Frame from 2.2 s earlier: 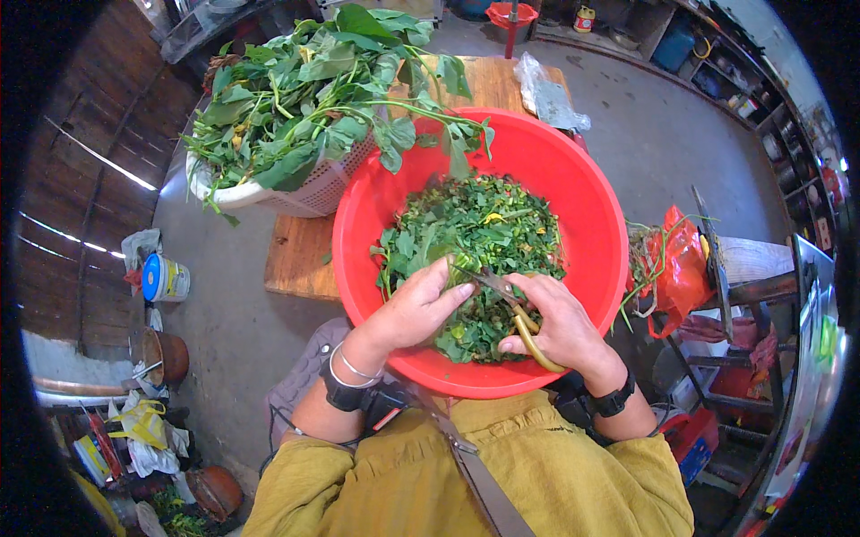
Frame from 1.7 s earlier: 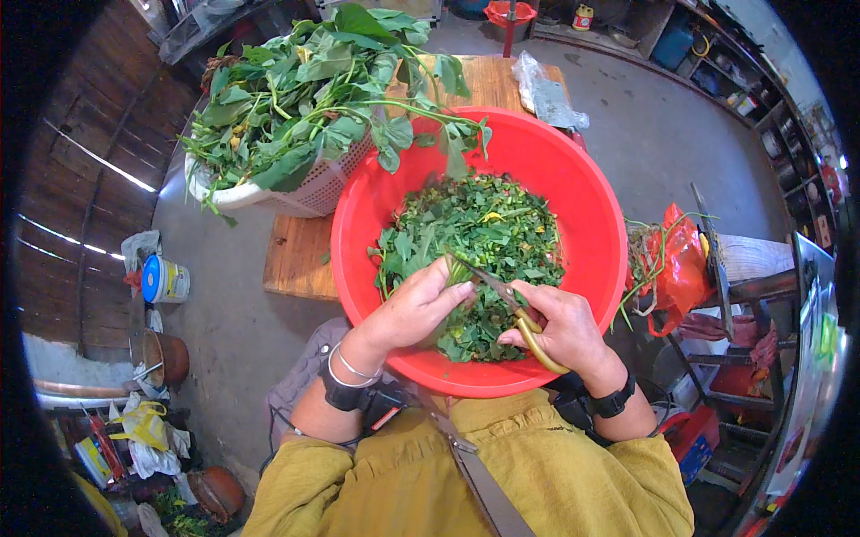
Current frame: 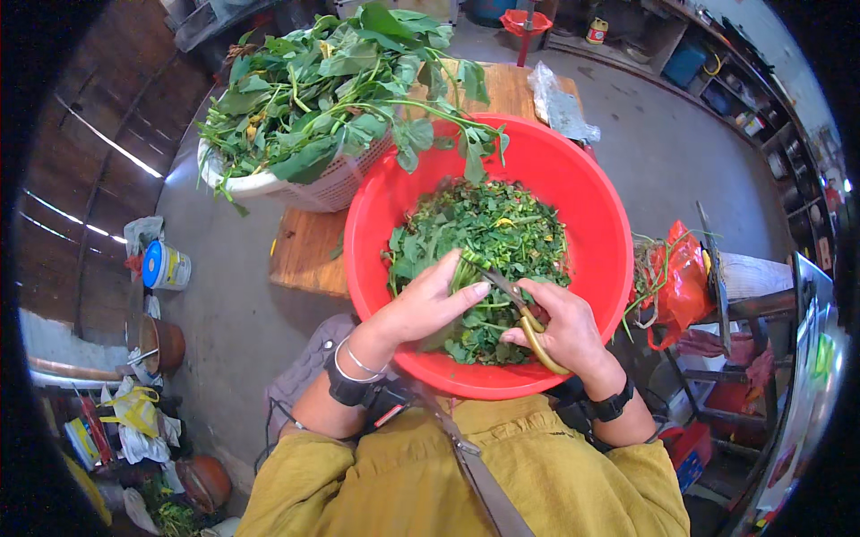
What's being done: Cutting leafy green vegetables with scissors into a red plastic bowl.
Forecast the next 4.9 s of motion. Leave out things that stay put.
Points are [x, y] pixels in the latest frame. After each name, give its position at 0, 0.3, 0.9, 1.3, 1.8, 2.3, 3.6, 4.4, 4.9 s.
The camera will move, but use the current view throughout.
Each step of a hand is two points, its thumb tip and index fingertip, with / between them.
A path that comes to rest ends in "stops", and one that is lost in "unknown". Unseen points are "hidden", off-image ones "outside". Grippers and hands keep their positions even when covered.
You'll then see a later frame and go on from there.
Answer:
scissors with yellow handles: [521, 309] [526, 306] [527, 309] [529, 309] [521, 313] [523, 314] [530, 277] [540, 281] [514, 307]
bunch of leafy green stems: [454, 278] [460, 277] [461, 284] [450, 269] [457, 290] [461, 285] [472, 302] [484, 306] [437, 273]
left hand: [485, 293]/[484, 261] [484, 294]/[480, 263] [484, 294]/[487, 272] [472, 270]/[474, 253] [486, 298]/[492, 275] [480, 290]/[480, 276] [516, 328]/[516, 277] [512, 329]/[508, 297] [439, 248]/[452, 239]
right hand: [505, 341]/[520, 285] [507, 335]/[524, 280] [508, 333]/[519, 285] [510, 340]/[523, 280] [503, 352]/[512, 292] [505, 339]/[515, 295] [506, 301]/[512, 274] [512, 293]/[524, 263] [491, 350]/[507, 274]

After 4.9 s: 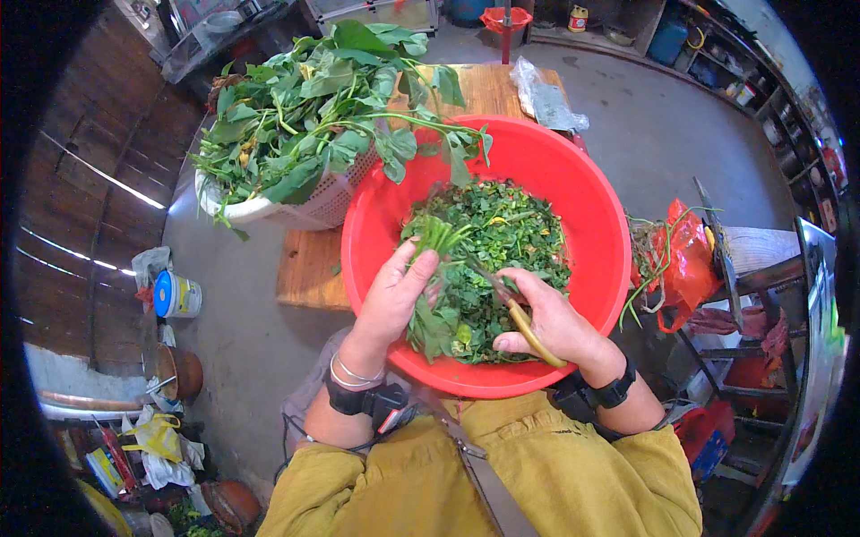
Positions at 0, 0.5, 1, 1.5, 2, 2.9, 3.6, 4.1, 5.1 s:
bunch of leafy green stems: [430, 278] [444, 295] [437, 292] [436, 302] [436, 287] [440, 302] stops
left hand: [429, 254]/[443, 243] [458, 273]/[473, 261] [450, 268]/[465, 256] [459, 276]/[464, 262] [447, 260]/[458, 250] [463, 274]/[470, 266] [467, 287]/[468, 281] [465, 284]/[470, 279] [474, 291]/[474, 285]
right hand: [490, 348]/[502, 272] [487, 345]/[498, 280] [498, 344]/[501, 279] [495, 340]/[504, 276] [498, 323]/[511, 269] [492, 336]/[502, 280] [494, 346]/[500, 275] stops

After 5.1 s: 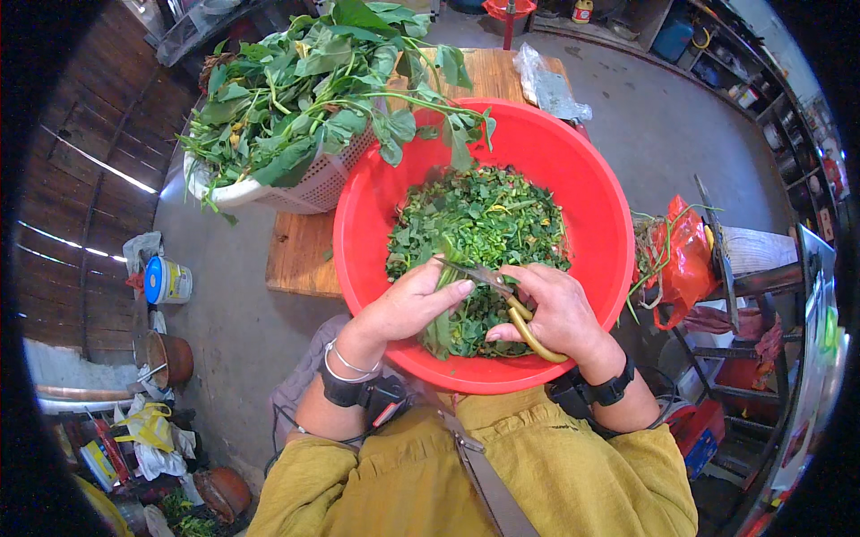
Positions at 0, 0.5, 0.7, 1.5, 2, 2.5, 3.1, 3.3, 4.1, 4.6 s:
scissors with yellow handles: [512, 299] [521, 281] [518, 283] [549, 259] [528, 287] [514, 296] [517, 291] [516, 293] [511, 298] [512, 302]
bunch of leafy green stems: [441, 295] [442, 279] [469, 289] [479, 293] [432, 253] [450, 279] [439, 277] [438, 286] [440, 285] [443, 298]
left hand: [474, 282]/[474, 276] [466, 273]/[461, 232] [489, 315]/[468, 234] [505, 320]/[503, 277] [442, 246]/[450, 228] [471, 270]/[478, 259] [460, 264]/[463, 265] [461, 278]/[467, 274] [457, 270]/[466, 257] [467, 280]/[465, 285]
right hand: [491, 338]/[502, 270] [498, 309]/[511, 262] [493, 315]/[497, 262] [511, 287]/[525, 244] [502, 314]/[518, 244] [491, 337]/[499, 264] [493, 321]/[505, 273] [495, 328]/[502, 271] [492, 343]/[498, 266] [488, 334]/[497, 278]

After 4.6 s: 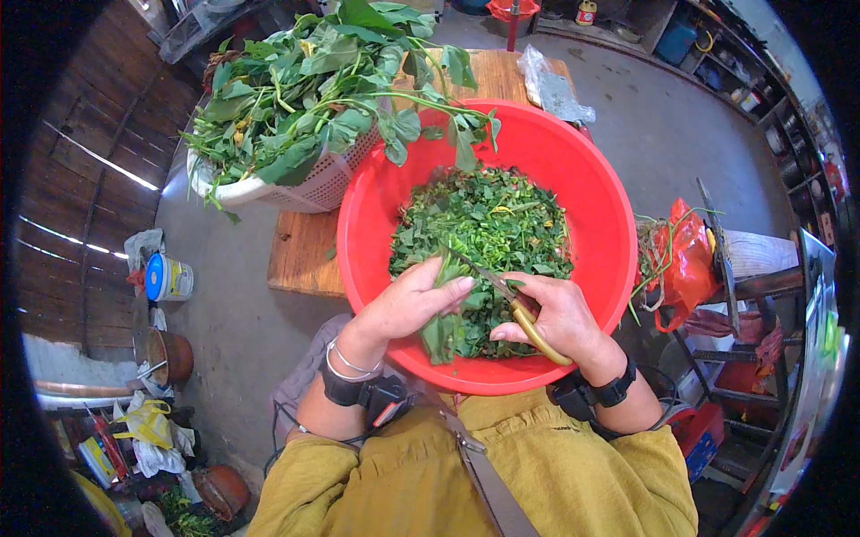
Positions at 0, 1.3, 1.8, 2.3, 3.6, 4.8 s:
scissors with yellow handles: [515, 303] [512, 305] [517, 292] [530, 288] [521, 293] [519, 296]
bunch of leafy green stems: [446, 298] [444, 303] [467, 299] [479, 298] [464, 278] [460, 281]
left hand: [470, 281]/[469, 286] [470, 287]/[472, 286] [496, 323]/[481, 239] [506, 329]/[501, 250] [476, 265]/[475, 257] [470, 273]/[469, 245]
right hand: [491, 335]/[501, 279] [490, 331]/[504, 283] [488, 328]/[496, 266] [502, 308]/[509, 254] [493, 332]/[509, 258] [493, 339]/[510, 261]

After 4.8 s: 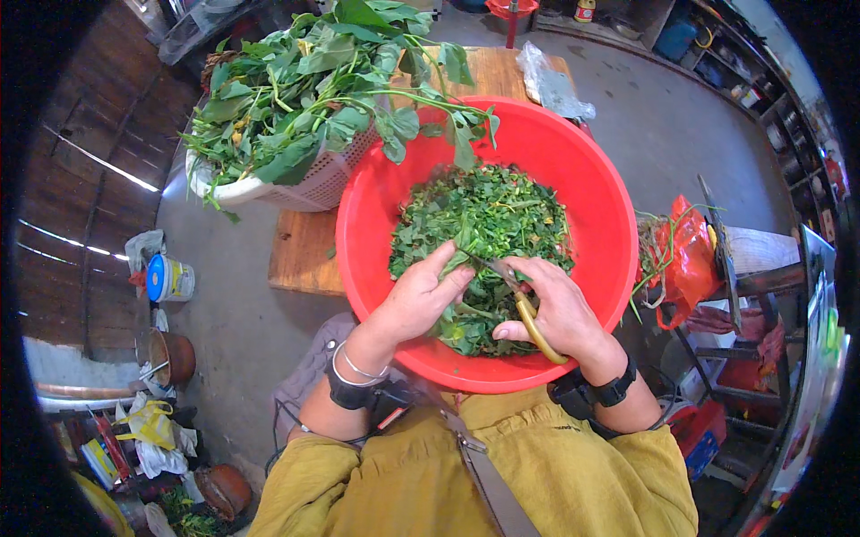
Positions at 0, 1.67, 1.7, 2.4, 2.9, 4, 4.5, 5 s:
scissors with yellow handles: [519, 294] [518, 296] [516, 295] [531, 279] [558, 263] [518, 287] [521, 285] [516, 298]
bunch of leafy green stems: [460, 279] [452, 288] [449, 287] [489, 304] [490, 297] [445, 275] [442, 274] [448, 288]
left hand: [470, 271]/[469, 243] [462, 274]/[467, 269] [461, 273]/[465, 269] [510, 319]/[499, 244] [503, 310]/[501, 279] [462, 250]/[470, 241] [439, 232]/[454, 242] [467, 256]/[481, 258]
right hand: [493, 337]/[510, 258] [492, 325]/[508, 270] [492, 324]/[507, 271] [502, 303]/[508, 257] [522, 285]/[533, 253] [491, 321]/[506, 270] [496, 313]/[508, 268] [489, 333]/[504, 263]

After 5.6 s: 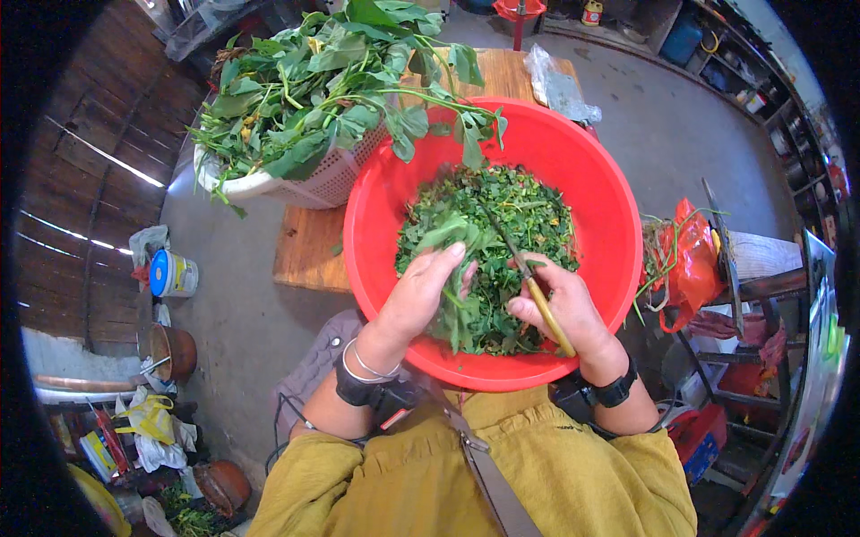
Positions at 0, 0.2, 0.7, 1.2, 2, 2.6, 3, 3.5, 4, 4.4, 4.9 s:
scissors with yellow handles: [529, 279] [522, 289] [522, 296] [523, 286] [523, 287] [521, 294] [519, 293] [530, 283] [537, 271] [522, 291] [522, 290]
bunch of leafy green stems: [454, 274] [454, 272] [459, 284] [452, 276] [458, 282] [456, 283] [459, 281] [487, 297] [486, 285] [460, 267] [465, 278]
left hand: [460, 250]/[474, 256] [454, 238]/[473, 247] [471, 261]/[476, 269] [456, 239]/[468, 220] [472, 254]/[483, 237] [474, 264]/[483, 240] [469, 256]/[475, 238] [508, 319]/[500, 264] [493, 295]/[493, 275] [459, 247]/[468, 233] [472, 258]/[478, 248]
right hand: [503, 308]/[515, 263] [498, 324]/[512, 262] [495, 326]/[513, 271] [497, 315]/[513, 264] [496, 313]/[511, 274] [495, 326]/[511, 268] [496, 315]/[510, 277] [503, 303]/[509, 264] [509, 292]/[518, 260] [496, 326]/[516, 258] [495, 322]/[509, 275]

